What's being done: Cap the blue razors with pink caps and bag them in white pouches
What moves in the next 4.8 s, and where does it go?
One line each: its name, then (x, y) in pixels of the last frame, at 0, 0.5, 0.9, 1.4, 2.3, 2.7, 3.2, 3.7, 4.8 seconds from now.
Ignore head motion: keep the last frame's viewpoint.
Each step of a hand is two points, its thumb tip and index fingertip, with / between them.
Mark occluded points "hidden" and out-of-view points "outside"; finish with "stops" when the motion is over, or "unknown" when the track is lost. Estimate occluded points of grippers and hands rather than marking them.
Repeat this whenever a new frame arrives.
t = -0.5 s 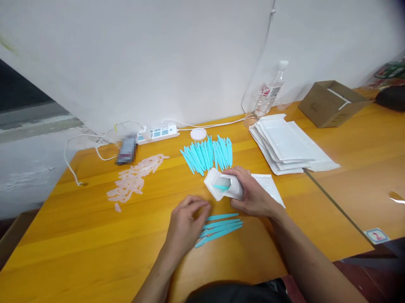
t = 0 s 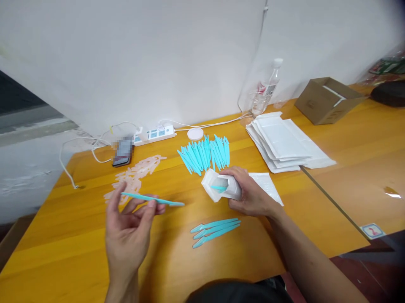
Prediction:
white padded pouch: (239, 187) (236, 190) (239, 187) (231, 195) (237, 191) (232, 194) (232, 194) (233, 193) (188, 188)
blue razor: (153, 199) (214, 192) hidden hidden hidden hidden hidden hidden hidden
blue razor: (215, 224) (215, 224) (213, 216) (197, 196) hidden hidden hidden hidden hidden
blue razor: (216, 229) (216, 229) (216, 229) (216, 229) (180, 213) (173, 194) (202, 198) (213, 197) hidden
left hand: (156, 202)/(129, 183) (204, 209)/(207, 196) (207, 220)/(211, 219) (183, 197)/(182, 190) (180, 219)/(173, 199) (181, 198)/(146, 185) (195, 202)/(191, 188) (217, 237)/(224, 241) (201, 204)/(159, 163)
right hand: (233, 199)/(221, 177) (229, 201)/(215, 182) (231, 198)/(218, 178) (223, 210)/(208, 192) (230, 201)/(216, 183) (225, 208)/(210, 189) (223, 208)/(209, 189) (227, 205)/(213, 190) (185, 226)/(201, 163)

